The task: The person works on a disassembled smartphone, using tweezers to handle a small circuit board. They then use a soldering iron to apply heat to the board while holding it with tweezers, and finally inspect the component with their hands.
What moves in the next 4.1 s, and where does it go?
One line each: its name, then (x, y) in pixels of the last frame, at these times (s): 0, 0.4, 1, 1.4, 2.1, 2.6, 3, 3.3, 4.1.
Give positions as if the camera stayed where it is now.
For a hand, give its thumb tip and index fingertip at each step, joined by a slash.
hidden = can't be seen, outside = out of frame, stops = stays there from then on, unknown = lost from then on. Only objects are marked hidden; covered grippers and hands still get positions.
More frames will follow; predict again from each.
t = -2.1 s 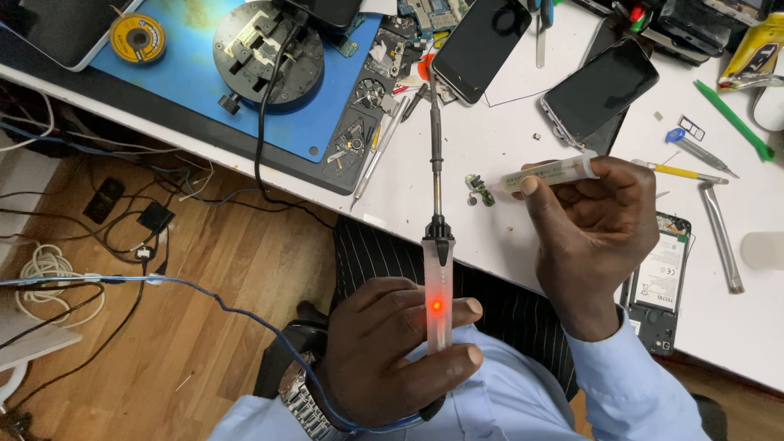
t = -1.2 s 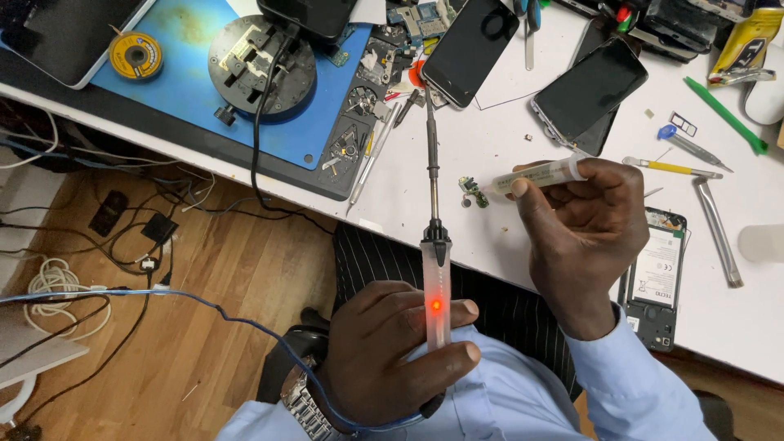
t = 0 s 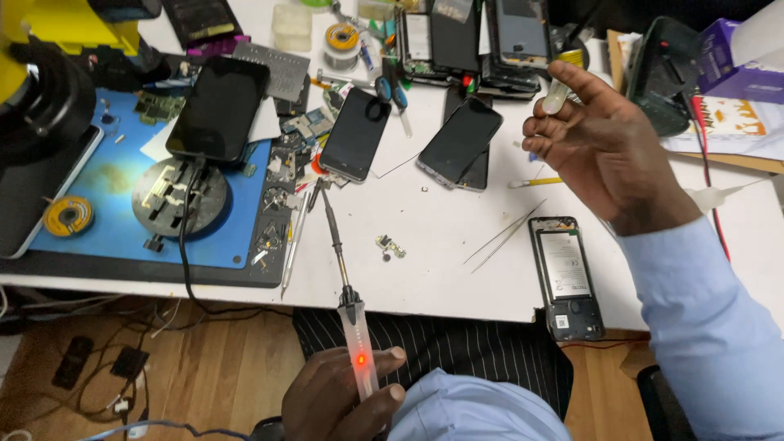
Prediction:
soldering iron with translucent handle and red light: (353, 317) (384, 323) (462, 300) (505, 285) (607, 267) (573, 270) (481, 283) (472, 285) (454, 279)
translucent flux syringe: (557, 94) (536, 88) (517, 106) stops
metal tweezers: (503, 235) (503, 235) (503, 235) (503, 235) (512, 218) (349, 194) (301, 237) (307, 232) (311, 230)
left hand: (393, 388)/(398, 383) (425, 400)/(427, 398) (503, 387)/(505, 390) (378, 273)/(359, 271) (490, 249)/(493, 257) (364, 225)/(360, 219) (315, 245)/(311, 234) (321, 239)/(317, 235) (323, 235)/(317, 233)
right hand: (561, 133)/(550, 74) (514, 98)/(530, 125) (469, 357)/(452, 323) (515, 300)/(525, 273) (604, 287)/(564, 300) (548, 307)/(582, 312) (497, 300)/(492, 276) (489, 287)/(486, 277) (464, 283)/(467, 271)

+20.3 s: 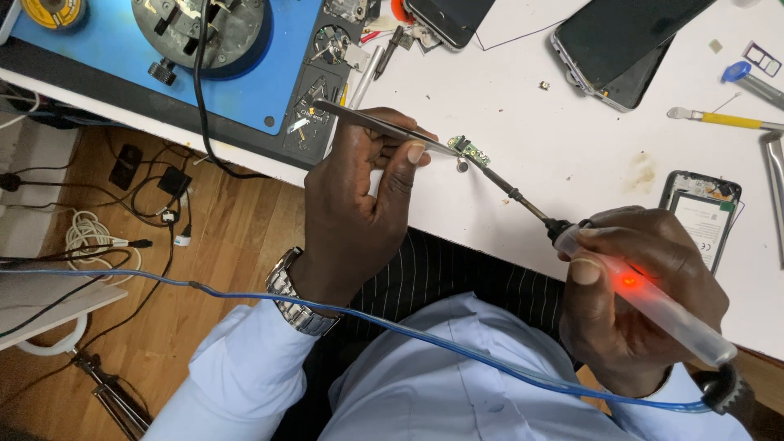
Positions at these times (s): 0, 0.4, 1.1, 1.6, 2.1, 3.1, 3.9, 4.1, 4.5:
right hand: (588, 255)/(593, 238) (588, 249)/(595, 235) (589, 249)/(596, 235) (588, 249)/(594, 233) (587, 244)/(592, 227) (591, 237)/(600, 225) stops

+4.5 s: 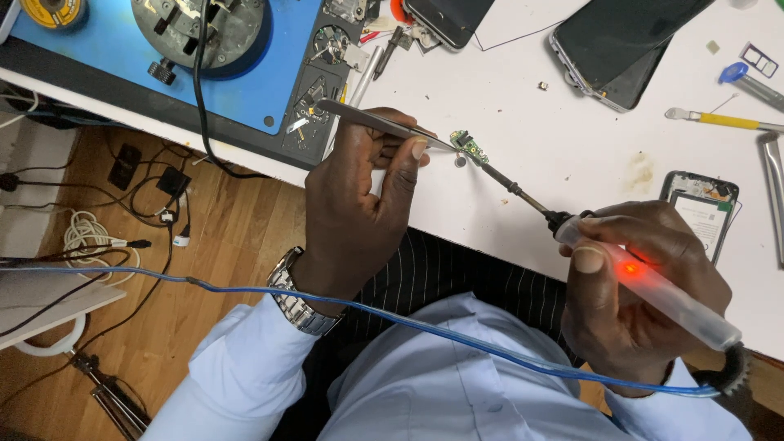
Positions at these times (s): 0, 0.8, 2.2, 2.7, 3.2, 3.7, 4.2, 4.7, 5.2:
metal tweezers: (388, 125) (389, 123) (386, 139) (411, 150) (578, 172) (585, 175) stops
small green circuit board: (469, 147) (470, 145) (468, 168) (468, 168) (483, 167) (498, 165) (634, 185) outside outside
left hand: (417, 145)/(404, 125) (418, 142)/(405, 126) (395, 166)/(395, 145) (418, 190)/(433, 132) (554, 195)/(543, 165) (499, 181)/(469, 149) (610, 207)/(610, 146) outside outside

